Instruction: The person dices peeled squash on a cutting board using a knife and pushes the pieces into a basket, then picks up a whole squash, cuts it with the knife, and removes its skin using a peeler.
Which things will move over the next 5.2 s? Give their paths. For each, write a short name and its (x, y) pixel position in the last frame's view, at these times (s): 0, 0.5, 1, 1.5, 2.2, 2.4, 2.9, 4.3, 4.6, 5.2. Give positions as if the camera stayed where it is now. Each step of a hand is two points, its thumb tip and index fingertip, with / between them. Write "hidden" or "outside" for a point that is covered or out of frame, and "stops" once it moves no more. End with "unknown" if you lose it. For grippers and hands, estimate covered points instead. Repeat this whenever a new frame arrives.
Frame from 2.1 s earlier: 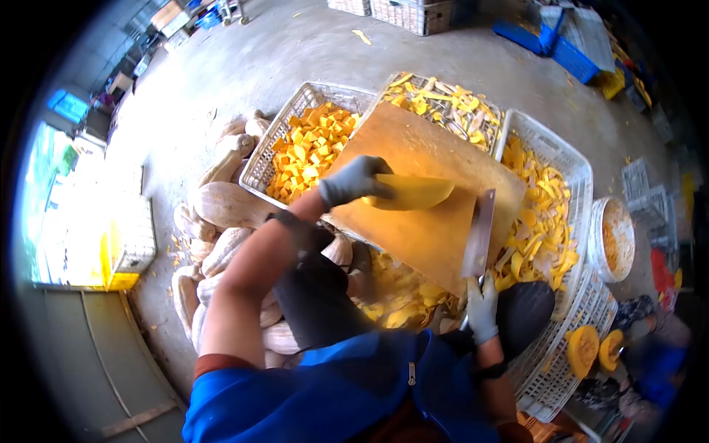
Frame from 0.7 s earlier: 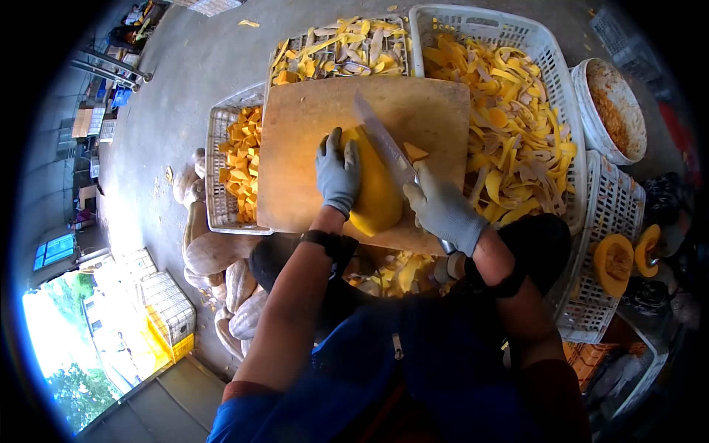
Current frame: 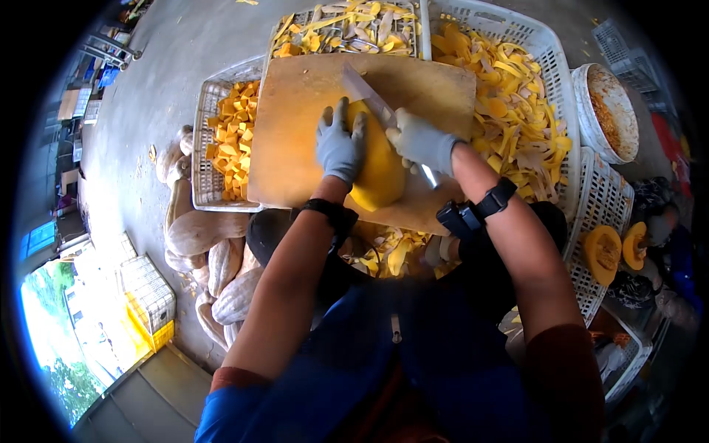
steel cleaver knife: (374, 102) (405, 150) (404, 145) (376, 134) (392, 177) (375, 171) (352, 144) (357, 165) (308, 153) (290, 156)
peeled squash half: (373, 157) (374, 157) (373, 156) (370, 157) (371, 155) (361, 159) (353, 154) (349, 159) (343, 160) (344, 167)
left hand: (363, 119)/(344, 101) (367, 119)/(345, 101) (341, 118)/(336, 108) (340, 119)/(335, 110) (341, 116)/(329, 107) (338, 156)/(319, 141) (326, 139)/(301, 131) (299, 142)/(293, 133) stops
right hand: (386, 131)/(393, 132) (418, 171)/(425, 169) (414, 198)/(424, 186) (391, 175)/(401, 165) (398, 222)/(408, 214) (385, 217)/(394, 207) (372, 186)/(382, 178) (376, 207)/(387, 199) (333, 185)/(346, 175) (309, 177)/(323, 174)

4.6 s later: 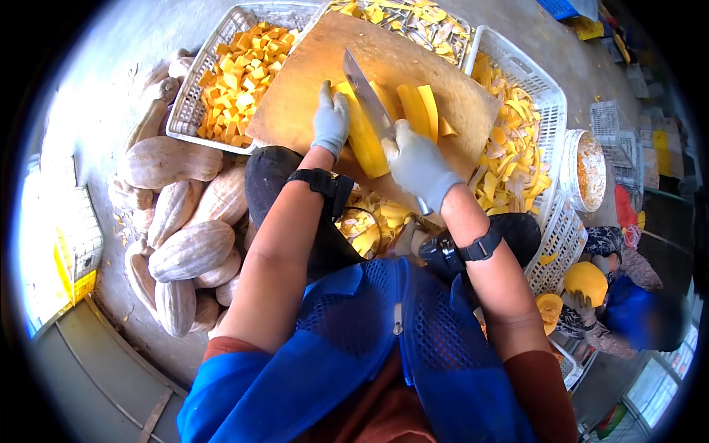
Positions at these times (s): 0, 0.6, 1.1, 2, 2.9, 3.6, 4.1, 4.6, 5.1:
steel cleaver knife: (371, 102) (353, 96) (347, 96) (393, 151) (409, 98) (389, 44) (359, 56) (323, 61) (303, 94)
peeled squash half: (369, 127) (371, 133) (374, 121) (397, 135) (349, 95) (332, 97) (322, 98) stops
left hand: (339, 94)/(324, 82) (344, 93)/(328, 87) (346, 99)/(329, 87) (374, 137)/(348, 113) (328, 124)/(321, 78) (315, 130)/(313, 85) (308, 136)/(294, 91) (307, 134)/(283, 91) (304, 131)/(274, 97)
right hand: (385, 141)/(396, 137) (368, 122)/(378, 127) (358, 134)/(373, 130) (398, 195)/(409, 191) (407, 135)/(415, 130) (397, 86)/(405, 85) (376, 97)/(387, 92) (339, 110)/(354, 104) (321, 125)/(335, 120)

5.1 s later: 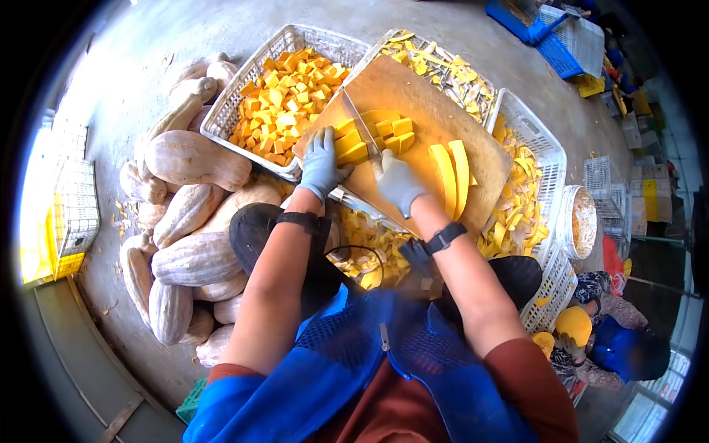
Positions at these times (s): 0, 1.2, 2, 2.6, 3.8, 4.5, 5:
steel cleaver knife: (362, 127) (424, 116) (435, 105) (424, 112) (487, 200) (469, 189) (435, 144)
peeled squash half: (370, 137) (374, 134) (362, 132) (360, 131) (448, 185) (414, 150) (382, 144)
left hand: (350, 162)/(330, 124) (361, 161)/(342, 126) (411, 155)/(415, 141) (389, 168)/(408, 153) (312, 164)/(340, 138) (404, 180)/(407, 138) (359, 163)/(360, 121)
right hand: (375, 159)/(385, 158) (434, 152)/(438, 152) (439, 136)/(440, 141) (426, 146)/(430, 149) (481, 234)/(485, 228) (465, 232)/(469, 226) (433, 170)/(438, 169)

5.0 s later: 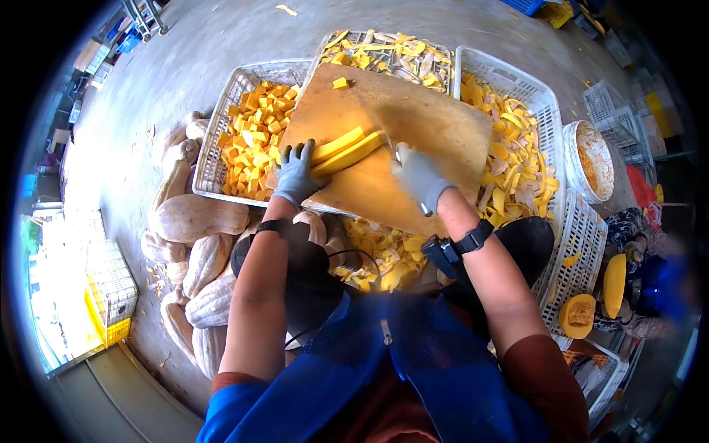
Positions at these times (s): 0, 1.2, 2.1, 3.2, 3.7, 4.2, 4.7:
steel cleaver knife: (384, 135) (317, 128) (303, 154) (292, 155) (285, 167) (436, 162) (309, 124)
peeled squash half: (343, 152) (331, 153) (322, 155) (324, 151) (325, 147) (327, 141) (298, 122)
left hand: (326, 178)/(313, 139) (316, 181)/(300, 152) (302, 188)/(288, 167) (302, 179)/(288, 165) (298, 179)/(284, 168) (335, 188)/(309, 156) (303, 151)/(276, 133)
right hand: (390, 162)/(398, 158) (339, 174)/(351, 169) (330, 187)/(342, 181) (317, 179)/(328, 171) (310, 192)/(323, 183) (426, 194)/(434, 185) (309, 148)/(314, 141)

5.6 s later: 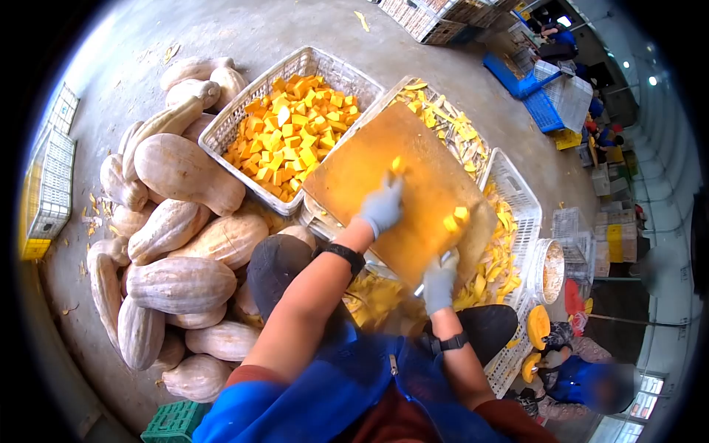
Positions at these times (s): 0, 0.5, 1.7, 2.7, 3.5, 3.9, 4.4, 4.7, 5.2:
steel cleaver knife: (445, 246) (437, 185) (459, 252) (459, 252) (456, 250) (464, 244) (488, 241) (480, 235) (471, 231)
peeled squash half: (538, 327) (538, 327) (538, 327) (563, 293) (423, 243) (430, 243) (438, 244) stops
left hand: (397, 203)/(399, 181) (344, 171)/(340, 153) (305, 179)/(300, 180) (425, 230)/(423, 222) (417, 221)/(402, 187) (428, 219)/(419, 185) (439, 211)/(424, 185) stops
right hand: (435, 254)/(449, 246) (411, 199)/(422, 191) (522, 274)/(528, 269) (560, 296)/(560, 285) (433, 275)/(455, 256) (434, 286)/(454, 265) (478, 278)/(474, 275) (476, 271)/(471, 267) (466, 264)/(459, 264)

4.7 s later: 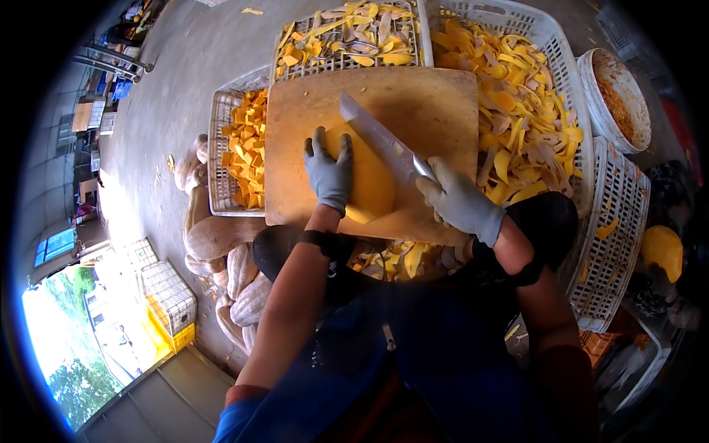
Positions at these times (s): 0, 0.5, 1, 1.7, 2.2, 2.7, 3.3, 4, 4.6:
steel cleaver knife: (380, 138) (372, 140) (388, 158) (333, 146) (372, 195) (351, 189) (332, 171) (357, 188) (310, 179)
peeled squash half: (362, 174) (359, 174) (361, 175) (344, 174) (349, 180) (334, 188) (340, 179) stops
left hand: (347, 137)/(320, 128) (351, 138)/(321, 128) (325, 137)/(322, 130) (331, 138)/(321, 134) (326, 142)/(319, 132) (324, 162)/(287, 166) (317, 152)/(298, 149) (321, 153)/(297, 152) (309, 162)/(300, 154)
right hand: (420, 182)/(423, 174) (402, 179)/(411, 177) (412, 220)/(422, 209) (361, 188)/(376, 183) (402, 249)/(408, 234) (382, 233)/(394, 224) (370, 212)/(380, 199) (388, 235)/(401, 226) (355, 220)/(368, 208)

